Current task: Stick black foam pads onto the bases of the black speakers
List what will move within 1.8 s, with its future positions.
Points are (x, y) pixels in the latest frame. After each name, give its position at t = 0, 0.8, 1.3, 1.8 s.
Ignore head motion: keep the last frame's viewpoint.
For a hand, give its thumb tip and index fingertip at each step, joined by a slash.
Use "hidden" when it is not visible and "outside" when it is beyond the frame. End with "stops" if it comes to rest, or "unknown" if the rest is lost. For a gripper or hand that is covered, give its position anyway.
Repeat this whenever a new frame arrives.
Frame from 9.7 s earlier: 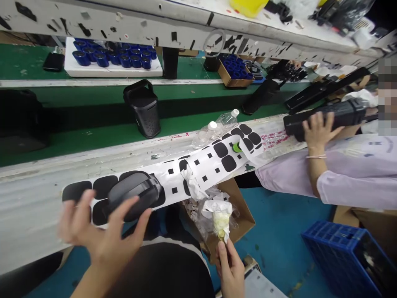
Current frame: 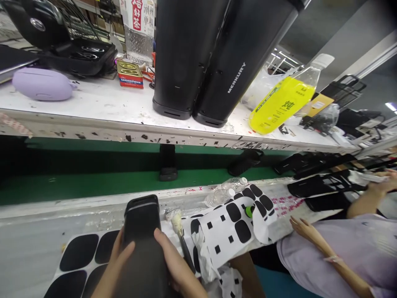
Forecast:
black speaker with handle: (144, 247) outside outside outside
left hand: (129, 233)/(122, 224) (129, 268)/(144, 263) (125, 263)/(140, 259) (114, 267)/(131, 259)

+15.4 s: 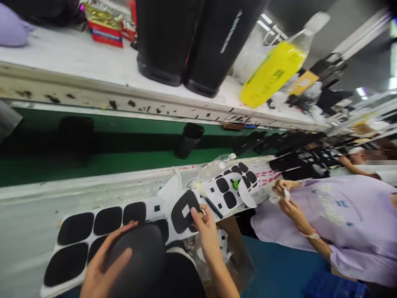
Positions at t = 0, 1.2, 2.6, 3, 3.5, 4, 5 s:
black speaker with handle: (135, 261) (148, 247) stops
black foam pad with square cutout: (185, 211) (150, 250) (149, 248) (163, 240) (151, 252) stops
left hand: (127, 242)/(129, 228) (114, 242)/(140, 222) (120, 244)/(141, 221) (113, 246)/(143, 222) (113, 245)/(142, 223) (113, 247)/(142, 223) (124, 248)/(142, 223)
right hand: (190, 208)/(192, 210) (160, 238)/(160, 223) (159, 239)/(158, 221) (171, 228)/(172, 214) (161, 241)/(161, 223) stops

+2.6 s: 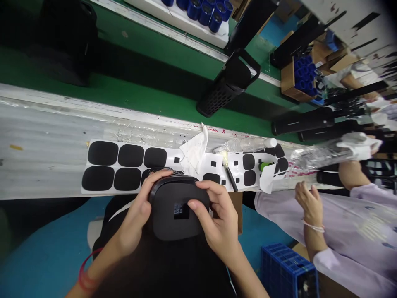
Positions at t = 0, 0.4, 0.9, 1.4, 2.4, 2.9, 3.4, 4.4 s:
black foam pad with square cutout: (179, 211) (197, 209) (180, 214) (181, 215) (180, 212) stops
left hand: (146, 195)/(169, 173) (138, 193)/(171, 175) (137, 192)/(170, 176) (137, 193)/(169, 176) (150, 199)/(170, 176) (164, 216)/(171, 175) (163, 208)/(172, 176) (175, 205)/(173, 176)
right hand: (190, 203)/(195, 186) (208, 197)/(215, 184) (191, 204)/(197, 188) (193, 203)/(198, 188) (190, 203)/(196, 188) (190, 204)/(194, 188) (191, 206)/(196, 190) (184, 232)/(193, 191)

